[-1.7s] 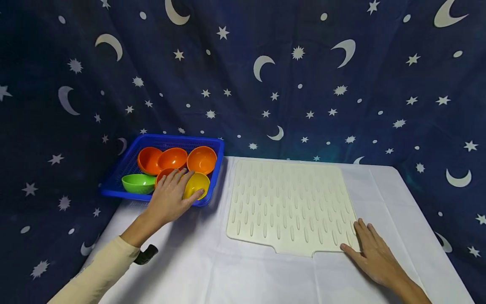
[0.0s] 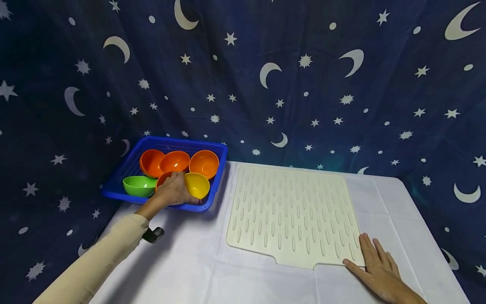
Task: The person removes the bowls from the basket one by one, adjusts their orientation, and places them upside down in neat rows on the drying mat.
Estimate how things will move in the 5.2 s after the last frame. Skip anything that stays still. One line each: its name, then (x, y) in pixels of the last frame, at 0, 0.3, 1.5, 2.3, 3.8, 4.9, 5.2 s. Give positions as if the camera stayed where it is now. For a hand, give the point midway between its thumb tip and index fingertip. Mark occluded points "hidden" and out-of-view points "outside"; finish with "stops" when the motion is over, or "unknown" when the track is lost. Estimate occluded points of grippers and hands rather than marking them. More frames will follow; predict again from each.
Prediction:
yellow bowl: (196, 186) (193, 183) (194, 175) (204, 178) (227, 183) (248, 193) (251, 196)
left hand: (192, 189) (190, 187) (192, 176) (202, 178) (226, 182) (247, 193) (251, 196)

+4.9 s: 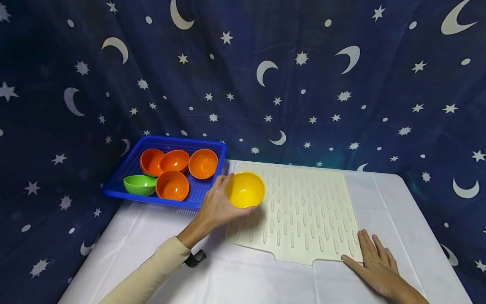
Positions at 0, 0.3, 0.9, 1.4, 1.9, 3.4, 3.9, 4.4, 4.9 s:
yellow bowl: (246, 191) (249, 194) (264, 199) (271, 193) (280, 190) (310, 191) (316, 188) (324, 183) (331, 175)
left hand: (245, 191) (249, 194) (264, 198) (271, 192) (280, 189) (309, 190) (315, 188) (317, 181) (321, 186)

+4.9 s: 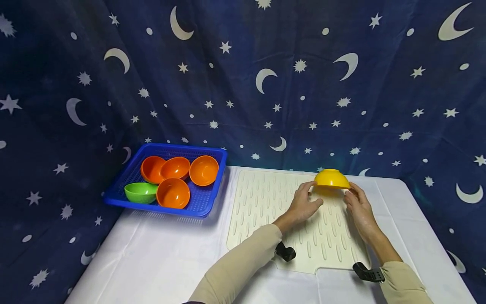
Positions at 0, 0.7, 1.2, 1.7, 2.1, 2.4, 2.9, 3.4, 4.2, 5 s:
yellow bowl: (332, 180) (327, 190) stops
left hand: (322, 192) (325, 204) (325, 204) (319, 200) (305, 202) (294, 201) (269, 196) (244, 199) (187, 184) (174, 191)
right hand: (352, 188) (344, 198) (346, 203) (351, 209) (355, 225) (360, 237) (363, 246) (361, 250) stops

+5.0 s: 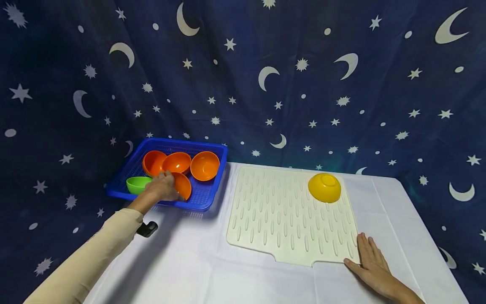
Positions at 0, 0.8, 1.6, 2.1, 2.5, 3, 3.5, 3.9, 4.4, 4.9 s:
orange bowl: (179, 187) (180, 186) (181, 176) (185, 172) (187, 173) (190, 170) (197, 172) (204, 174) (214, 176) (225, 180)
left hand: (176, 186) (176, 189) (178, 181) (183, 175) (186, 176) (191, 172) (198, 174) (204, 175) (213, 176) (224, 180)

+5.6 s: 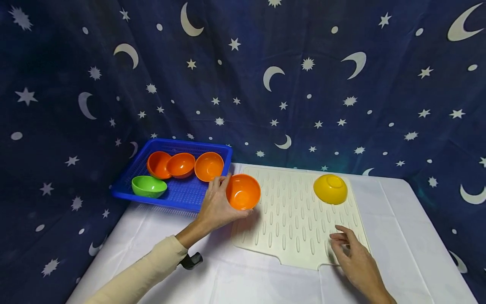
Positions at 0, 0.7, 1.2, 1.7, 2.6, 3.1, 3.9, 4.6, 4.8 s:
orange bowl: (243, 193) (258, 204) (270, 211) (274, 206) (284, 189) (288, 188) (289, 184) stops
left hand: (242, 191) (258, 205) (270, 212) (269, 203) (277, 197) (284, 201) (288, 206) (290, 208) (285, 215)
right hand: (335, 233) (286, 230) (283, 223) (291, 215) (296, 203) (299, 200) (296, 202) (298, 202) (300, 211)

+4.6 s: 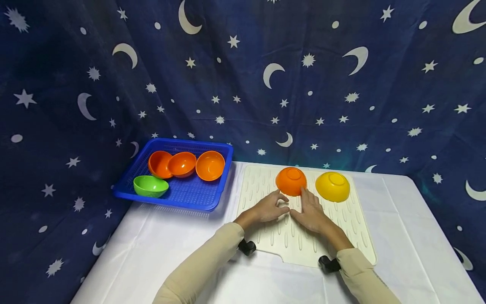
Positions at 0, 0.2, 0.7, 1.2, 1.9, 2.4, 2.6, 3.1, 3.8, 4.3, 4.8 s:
left hand: (291, 207) (286, 213) (274, 226) (244, 216) (201, 189) (159, 182) (151, 186) (150, 186) (150, 185) (147, 183) (144, 180)
right hand: (299, 200) (301, 209) (315, 242) (353, 240) (366, 246) stops

